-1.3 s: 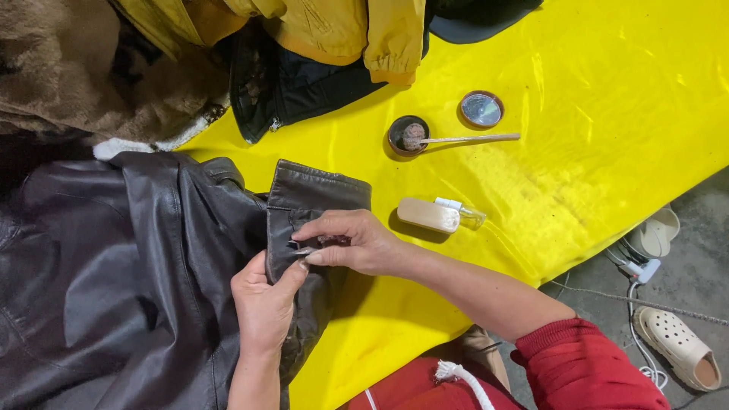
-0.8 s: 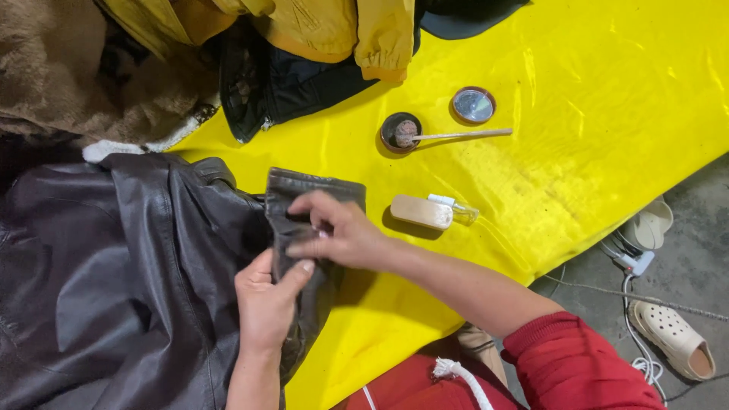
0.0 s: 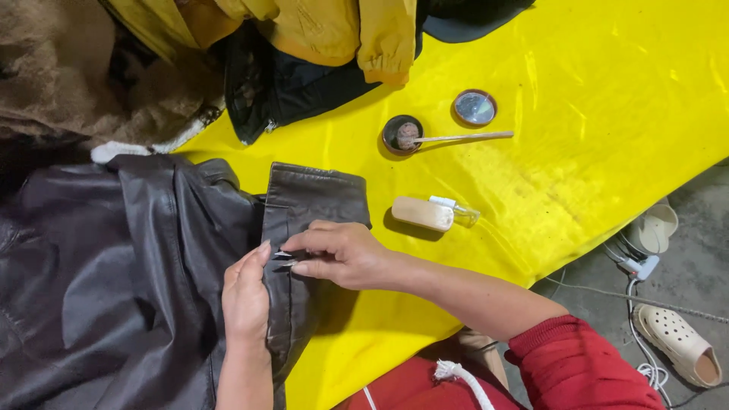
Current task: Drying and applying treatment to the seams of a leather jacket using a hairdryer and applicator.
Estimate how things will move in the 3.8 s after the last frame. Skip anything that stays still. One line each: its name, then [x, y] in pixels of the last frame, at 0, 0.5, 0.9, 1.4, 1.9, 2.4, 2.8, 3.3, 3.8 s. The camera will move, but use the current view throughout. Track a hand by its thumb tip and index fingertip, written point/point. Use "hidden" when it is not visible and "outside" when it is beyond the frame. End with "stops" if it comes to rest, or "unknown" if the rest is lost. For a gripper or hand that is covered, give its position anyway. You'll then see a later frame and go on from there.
pink thread snips: [296, 256] [389, 208] [443, 179] stops
wooden block brush: [423, 213] [423, 213] [423, 213] [423, 213] [423, 213] [423, 213] [423, 213] [423, 213] [403, 211]
left hand: [264, 247]/[281, 246] [282, 251]/[281, 239] [295, 259]/[289, 245] [302, 313]/[300, 300] [302, 297]/[293, 289] [302, 314]/[283, 295] [294, 308]/[266, 295] [269, 306]/[270, 309] [352, 317]/[313, 283]
right hand: [296, 271]/[284, 252] [370, 172]/[364, 163] [342, 204]/[344, 150] [319, 172]/[327, 181] [296, 288]/[278, 252] [327, 236]/[306, 201] [338, 275]/[324, 247] [351, 252]/[336, 258] [427, 218]/[404, 204]

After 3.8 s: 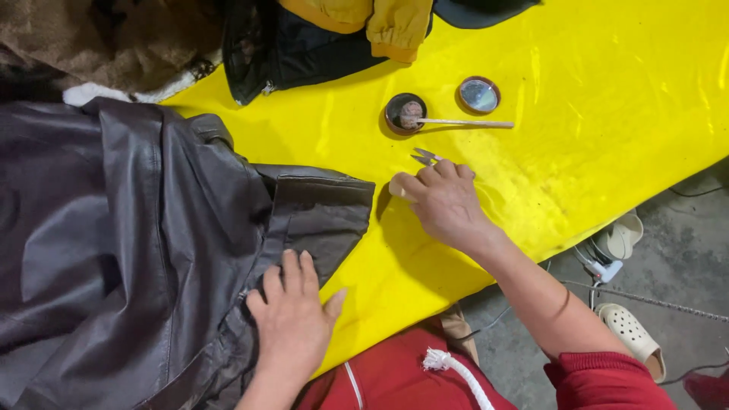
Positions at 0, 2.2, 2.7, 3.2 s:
dark leather jacket: [148, 245] [95, 278] stops
wooden block brush: [403, 188] [383, 166] stops
right hand: [425, 199]/[403, 183] [399, 167]/[395, 138] [362, 178]/[358, 150] outside/[183, 339]

